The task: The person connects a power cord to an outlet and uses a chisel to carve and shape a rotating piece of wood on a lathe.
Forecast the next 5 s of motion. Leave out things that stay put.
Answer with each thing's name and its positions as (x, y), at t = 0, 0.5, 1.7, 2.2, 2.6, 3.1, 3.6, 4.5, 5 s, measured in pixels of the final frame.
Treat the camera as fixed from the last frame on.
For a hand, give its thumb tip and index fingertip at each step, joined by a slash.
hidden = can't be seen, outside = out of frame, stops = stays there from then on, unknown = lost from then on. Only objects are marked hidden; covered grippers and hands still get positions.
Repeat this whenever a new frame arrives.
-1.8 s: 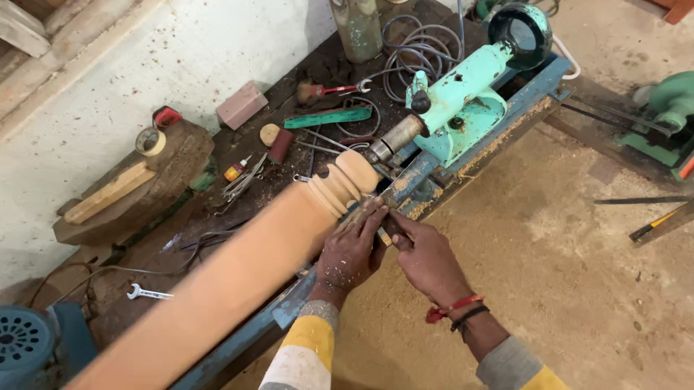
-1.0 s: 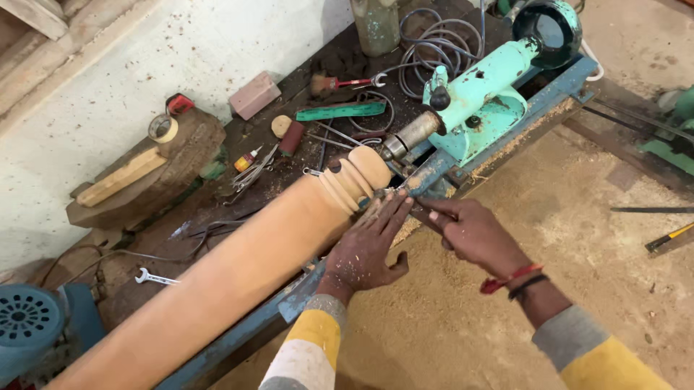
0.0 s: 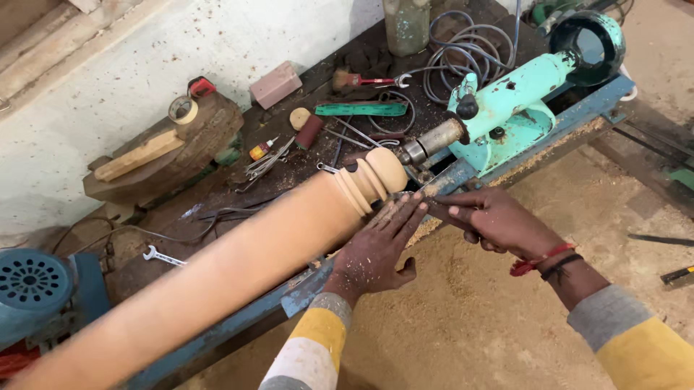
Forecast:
flat dark steel chisel: (450, 217) (450, 221) (538, 268) (509, 275) (499, 270) (472, 225) (456, 216) (457, 207) (460, 214)
left hand: (410, 268)/(421, 202) (411, 265)/(425, 204) (418, 268)/(423, 211) (416, 265)/(420, 206) (419, 265)/(422, 207) (416, 271)/(422, 214) (418, 268)/(423, 202) (419, 264)/(424, 198) (426, 262)/(427, 199)
right hand: (450, 207)/(436, 201) (446, 220)/(441, 205) (526, 294)/(542, 228) (524, 284)/(478, 265) (500, 281)/(461, 263) (477, 224)/(471, 236) (456, 215)/(441, 196) (462, 204)/(449, 194) (467, 213)/(451, 199)

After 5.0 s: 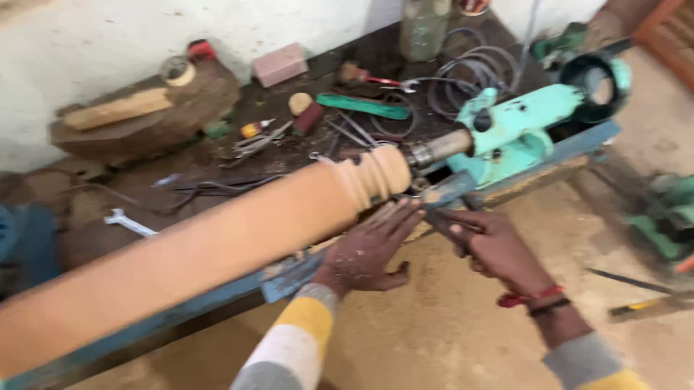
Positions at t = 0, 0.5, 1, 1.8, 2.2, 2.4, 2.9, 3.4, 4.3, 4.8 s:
flat dark steel chisel: (447, 227) (454, 234) (430, 237) (439, 229) (445, 216) (447, 213) (454, 219) (421, 262) (431, 227) (441, 221)
left hand: (407, 270)/(418, 208) (418, 273)/(430, 210) (397, 277)/(408, 212) (398, 278)/(411, 205) (398, 275)/(410, 205) (398, 274)/(410, 206) (396, 275)/(413, 214) (388, 284)/(409, 216) (395, 277)/(410, 207) (398, 276)/(410, 209)
right hand: (453, 228)/(439, 213) (460, 230)/(447, 217) (437, 238)/(425, 220) (443, 227)/(430, 212) (447, 209)/(436, 203) (450, 207)/(438, 203) (454, 231)/(450, 210) (418, 257)/(410, 236) (429, 230)/(421, 203) (439, 223)/(427, 198)

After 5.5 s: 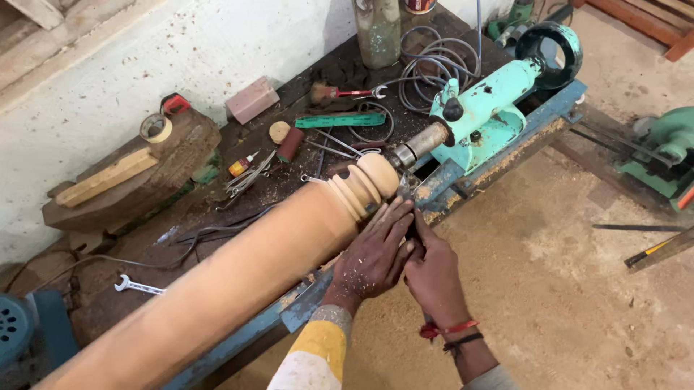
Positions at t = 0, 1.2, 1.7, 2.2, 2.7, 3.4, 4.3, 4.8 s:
flat dark steel chisel: (414, 236) (424, 247) (423, 241) (418, 246) (412, 254) (420, 248) (430, 235) (425, 240)
left hand: (412, 243)/(410, 209) (414, 251)/(415, 214) (408, 256)/(412, 208) (406, 251)/(412, 211) (406, 252)/(410, 214) (403, 261)/(413, 212) (393, 264)/(409, 211) (397, 260)/(407, 215)
right hand: (414, 247)/(416, 212) (423, 249)/(407, 232) (423, 244)/(408, 222) (420, 248)/(403, 227) (410, 254)/(397, 230) (419, 251)/(407, 225) (427, 233)/(412, 216) (427, 243)/(410, 222)

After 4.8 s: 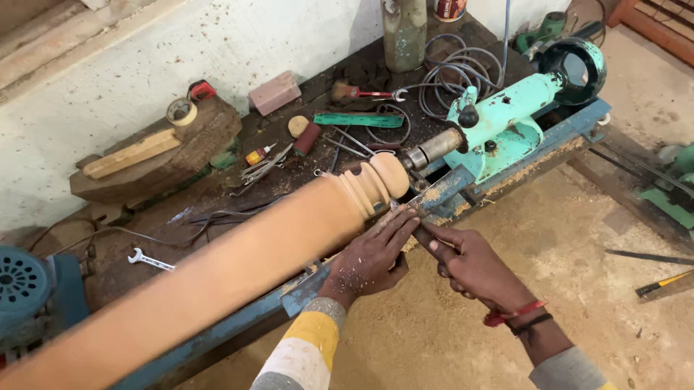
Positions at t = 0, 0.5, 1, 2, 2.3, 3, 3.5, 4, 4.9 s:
flat dark steel chisel: (430, 244) (418, 247) (405, 255) (413, 255) (420, 253) (427, 246) (432, 239) (433, 236) (437, 232)
left hand: (401, 261)/(415, 217) (405, 256)/(410, 216) (401, 260)/(410, 223) (391, 256)/(412, 222) (389, 251)/(415, 218) (371, 254)/(410, 219) (370, 257)/(410, 219) (369, 257)/(410, 218) (374, 258)/(410, 220)
right hand: (431, 246)/(417, 225) (419, 251)/(407, 227) (402, 258)/(397, 234) (410, 256)/(404, 231) (418, 253)/(411, 225) (424, 248)/(412, 226) (429, 241)/(415, 220) (430, 238)/(416, 219) (436, 230)/(422, 217)

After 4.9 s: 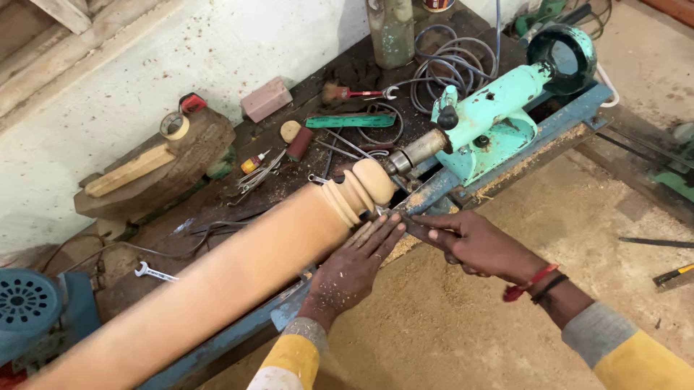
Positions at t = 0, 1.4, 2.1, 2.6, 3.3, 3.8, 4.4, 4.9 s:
flat dark steel chisel: (429, 235) (417, 248) (414, 248) (415, 243) stops
left hand: (368, 264)/(401, 224) (374, 272)/(391, 234) (371, 273)/(386, 234) stops
right hand: (427, 234)/(414, 220) (414, 248)/(404, 232) (411, 247)/(401, 231) (415, 245)/(403, 228) stops

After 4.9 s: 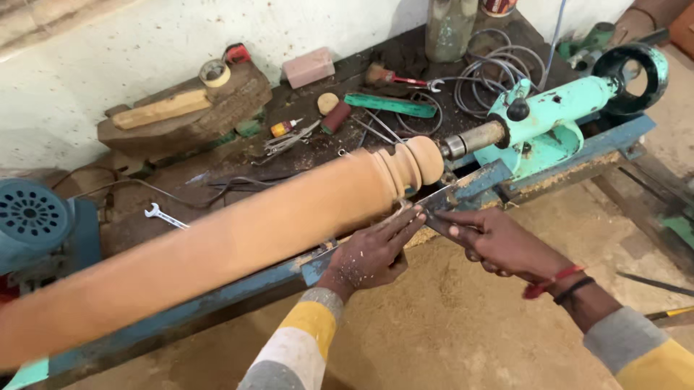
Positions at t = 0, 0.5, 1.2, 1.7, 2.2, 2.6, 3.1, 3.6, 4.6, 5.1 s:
flat dark steel chisel: (448, 230) (449, 232) (447, 235) (446, 235) (445, 236) (463, 248) (462, 256) (450, 251) (458, 239) (508, 274)
left hand: (398, 258)/(422, 214) (399, 261)/(422, 217) (398, 260)/(423, 218) (399, 258)/(422, 218) (399, 256)/(422, 217) (397, 263)/(423, 219) (401, 263)/(432, 221) (401, 263)/(426, 217) (401, 265)/(426, 211) (405, 278)/(429, 217)
right hand: (448, 229)/(435, 215) (448, 235)/(434, 220) (448, 236)/(438, 219) (443, 236)/(434, 221) (444, 237)/(434, 220) (441, 260)/(441, 223) (451, 246)/(444, 237) (441, 245)/(436, 219) (448, 235)/(438, 213) (517, 267)/(473, 243)

